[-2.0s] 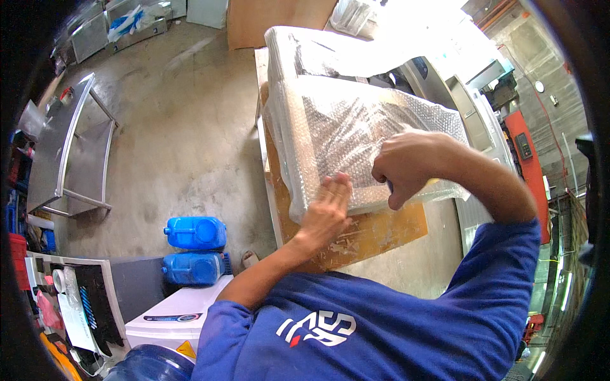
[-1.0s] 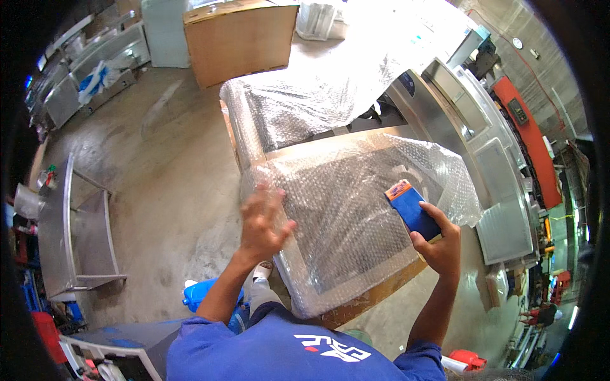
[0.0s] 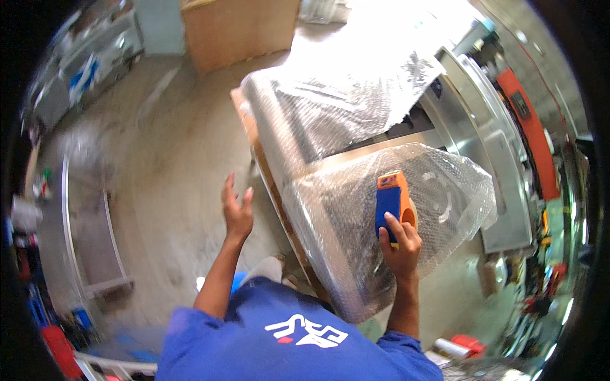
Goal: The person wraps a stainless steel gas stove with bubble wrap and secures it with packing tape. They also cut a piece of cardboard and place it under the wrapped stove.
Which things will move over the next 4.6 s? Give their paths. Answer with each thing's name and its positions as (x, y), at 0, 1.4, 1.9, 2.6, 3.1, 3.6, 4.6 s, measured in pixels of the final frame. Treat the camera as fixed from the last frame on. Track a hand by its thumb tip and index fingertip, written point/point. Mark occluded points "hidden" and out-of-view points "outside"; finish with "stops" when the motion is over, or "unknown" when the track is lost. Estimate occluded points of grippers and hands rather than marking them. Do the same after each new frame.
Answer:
blue and orange tape dispenser: (394, 206) (344, 50) (340, 43) (353, 79) (366, 64) stops
bubble wrap sheet: (338, 100) (338, 100) (338, 100) (338, 100) (380, 130) (368, 135) (359, 102)
left hand: (247, 191)/(231, 175) (191, 41)/(193, 39) (285, 18)/(289, 20) (389, 39)/(397, 49) (412, 57)/(421, 72) (428, 78)/(424, 81) (387, 127)/(377, 130)
right hand: (384, 228)/(389, 214) (327, 51)/(337, 47) (330, 46)/(340, 45) (347, 96)/(355, 96) (333, 50)/(330, 48) (379, 54)/(376, 54) (428, 60)/(429, 56)

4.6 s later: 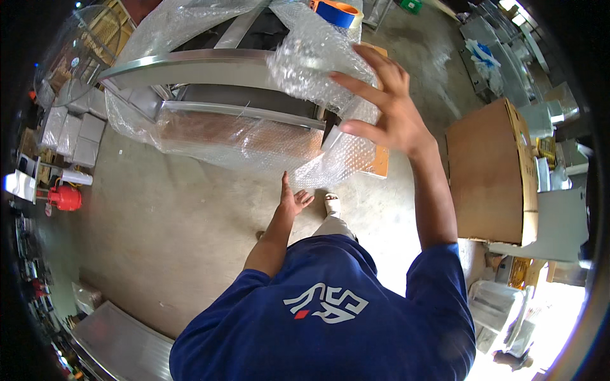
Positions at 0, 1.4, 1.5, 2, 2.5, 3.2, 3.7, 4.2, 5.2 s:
bubble wrap sheet: (324, 86) (264, 87) (255, 90) (236, 91) (261, 64) (254, 71) (278, 73) (247, 71) (250, 72)
left hand: (285, 171)/(293, 186) (304, 156)/(312, 164) (303, 157)/(310, 165) (303, 159)/(302, 169) (294, 125)/(292, 121) (288, 148)/(283, 136) (315, 40)/(356, 51) (433, 59)/(414, 63) (314, 148)/(303, 127)
right hand: (341, 122)/(341, 75) (331, 167)/(326, 158) (333, 167)/(336, 161) (310, 168)/(312, 157) (313, 173)/(315, 167) (313, 164)/(317, 160) (311, 162)/(315, 158) (304, 163)/(308, 160) (307, 168)/(310, 162)

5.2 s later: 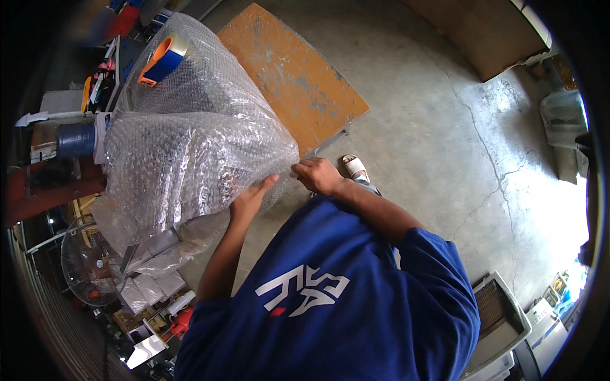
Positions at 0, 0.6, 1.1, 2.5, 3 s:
blue and orange tape dispenser: (165, 60) (165, 60) (165, 60) (173, 54) (345, 109)
bubble wrap sheet: (195, 148) (189, 141) (191, 134) (214, 124) (207, 111)
left hand: (276, 176)/(256, 164) (243, 171)/(239, 170) (248, 190)/(236, 183) (272, 167)/(288, 151) (258, 156)/(279, 157)
right hand: (298, 179)/(295, 173) (293, 165)/(294, 161) (286, 152)/(290, 140) (202, 66)/(198, 48) (352, 129)/(362, 118)

